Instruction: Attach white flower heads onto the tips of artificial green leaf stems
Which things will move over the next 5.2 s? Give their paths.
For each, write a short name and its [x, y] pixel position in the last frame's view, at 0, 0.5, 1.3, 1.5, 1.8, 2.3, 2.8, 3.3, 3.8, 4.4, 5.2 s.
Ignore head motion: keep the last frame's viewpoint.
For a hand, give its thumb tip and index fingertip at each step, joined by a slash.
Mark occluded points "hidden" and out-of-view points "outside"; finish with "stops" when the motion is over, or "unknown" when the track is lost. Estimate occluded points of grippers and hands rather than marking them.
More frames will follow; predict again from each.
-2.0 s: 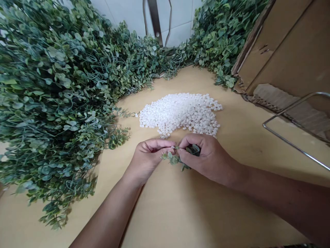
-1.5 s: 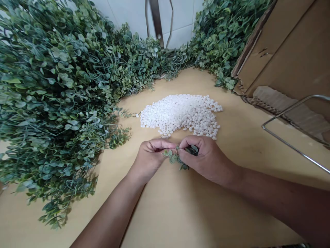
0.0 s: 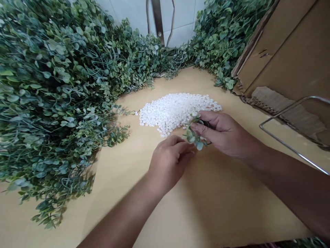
green artificial leaf stem: [195, 134] [189, 150] [186, 147] [186, 147] [186, 147] [186, 146] [185, 147] [183, 149] [183, 149] [183, 147] [187, 143]
small white flower head: [194, 115] [181, 134] stops
small white flower head: hidden hidden hidden hidden hidden hidden hidden hidden hidden [169, 143] [176, 139]
left hand: [190, 152]/[194, 152] [176, 137]/[171, 136] [183, 142]/[179, 138] [183, 142]/[178, 139] [181, 141]/[177, 139] [182, 142]/[177, 139] [184, 142]/[178, 141] [184, 142]/[179, 141] [187, 142]/[179, 141] [186, 142]/[179, 140] [179, 142]/[172, 142]
right hand: [190, 126]/[197, 135] [180, 142]/[187, 151] [181, 143]/[184, 150] [180, 142]/[185, 151] [181, 143]/[183, 150] [181, 142]/[188, 149] [179, 142]/[184, 150] [179, 144]/[181, 151] [179, 145]/[185, 151] [177, 140]/[179, 147] [174, 150]/[180, 150]

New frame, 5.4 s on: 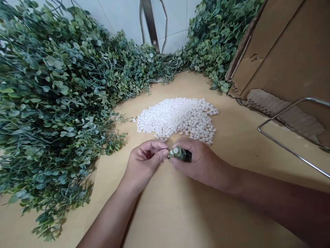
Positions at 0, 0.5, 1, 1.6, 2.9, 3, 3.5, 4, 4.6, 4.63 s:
green artificial leaf stem: [180, 154] [182, 153] [182, 157] [184, 153] [188, 152] stops
small white flower head: [176, 150] [183, 148] [184, 154] [186, 149] [194, 150] [194, 150] [193, 150] stops
small white flower head: [171, 152] [175, 148] [175, 151] [179, 146] [181, 148] stops
small white flower head: hidden hidden hidden [155, 153] [171, 151] stops
left hand: [173, 151]/[167, 149] [155, 138]/[155, 136] [155, 138]/[158, 136] [159, 141]/[159, 141] [177, 156]/[171, 153] [178, 156]/[170, 154] [177, 156]/[169, 156] [177, 155]/[171, 150] [179, 155]/[175, 153] [179, 155]/[175, 152]
right hand: [172, 159]/[178, 162] [173, 154]/[172, 159] [170, 159]/[176, 165] [175, 153]/[178, 158] [178, 155]/[186, 160] [179, 155]/[188, 160] [179, 156]/[190, 159] [180, 155]/[187, 159] [180, 155]/[185, 161] [180, 155]/[185, 161]

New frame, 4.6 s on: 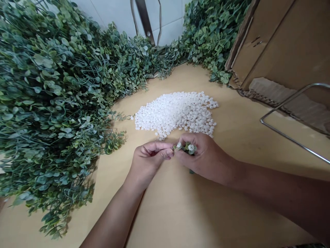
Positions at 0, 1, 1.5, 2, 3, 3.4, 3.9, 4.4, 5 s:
green artificial leaf stem: hidden [103, 122] [98, 119] [108, 110] [182, 152] [182, 146] [198, 130] [260, 138] [214, 167]
small white flower head: hidden hidden hidden hidden [211, 159] [211, 159] [211, 159] [196, 147] [180, 135]
left hand: [178, 151]/[174, 149] [180, 148]/[183, 153] [179, 152]/[183, 155] [169, 143]/[170, 135] [176, 155]/[174, 152] [179, 163]/[191, 172] [167, 153]/[171, 144] [208, 159]/[217, 158] [185, 135]/[182, 130]

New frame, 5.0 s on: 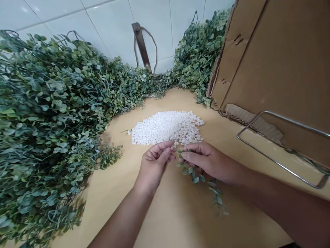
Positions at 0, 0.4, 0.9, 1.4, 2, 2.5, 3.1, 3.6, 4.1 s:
green artificial leaf stem: [200, 176] [197, 177] [198, 175] [197, 174] [195, 175] [193, 174] [198, 173] [192, 158] [193, 158]
small white flower head: [172, 149] hidden hidden hidden hidden hidden hidden [185, 148] [186, 150]
left hand: [176, 149]/[174, 144] [177, 150]/[175, 147] [180, 153]/[176, 148] [181, 153]/[177, 150] [182, 155]/[177, 151] [180, 152]/[177, 148] [188, 158]/[182, 158] [183, 156]/[177, 157] [153, 151]/[153, 148]
right hand: [180, 155]/[183, 165] [179, 155]/[187, 167] [180, 155]/[182, 166] [180, 156]/[187, 167] [179, 157]/[191, 168] [176, 154]/[186, 165] [181, 149]/[183, 156] [179, 160]/[179, 160] [179, 157]/[187, 166]

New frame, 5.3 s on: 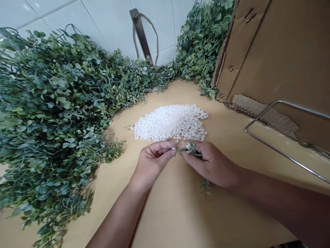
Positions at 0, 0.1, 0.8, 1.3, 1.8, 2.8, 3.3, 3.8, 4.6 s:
left hand: [181, 152]/[176, 147] [181, 152]/[176, 146] [181, 152]/[176, 148] [182, 154]/[177, 147] [181, 154]/[177, 147] [182, 154]/[179, 150] [185, 156]/[180, 154] [182, 152]/[178, 148] [183, 153]/[179, 149]
right hand: [183, 154]/[188, 160] [183, 154]/[185, 160] [184, 152]/[189, 160] [185, 154]/[196, 159] [185, 154]/[196, 159] [185, 154]/[195, 161] [183, 156]/[194, 163] [183, 153]/[191, 160] [184, 154]/[194, 160]

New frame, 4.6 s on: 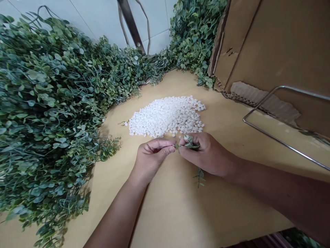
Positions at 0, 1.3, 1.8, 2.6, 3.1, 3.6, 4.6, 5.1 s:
green artificial leaf stem: [193, 146] [192, 147] [192, 148] [191, 146] [191, 148] [191, 146] [189, 190] [194, 177]
small white flower head: [186, 138] [186, 139] [185, 139] [185, 138] [184, 140] [183, 136] [216, 219] [218, 192]
small white flower head: hidden hidden hidden [174, 144] [174, 146] [172, 142] [194, 178] [209, 202]
left hand: [179, 148]/[175, 144] [182, 149]/[175, 147] [182, 149]/[176, 147] [181, 146]/[176, 144] [181, 148]/[174, 146] [176, 144]/[172, 141] [168, 166]/[172, 164] [165, 156]/[162, 153]
right hand: [180, 149]/[190, 154] [178, 147]/[191, 153] [178, 147]/[191, 153] [179, 145]/[191, 152] [178, 148]/[190, 154] [175, 143]/[185, 153] unknown

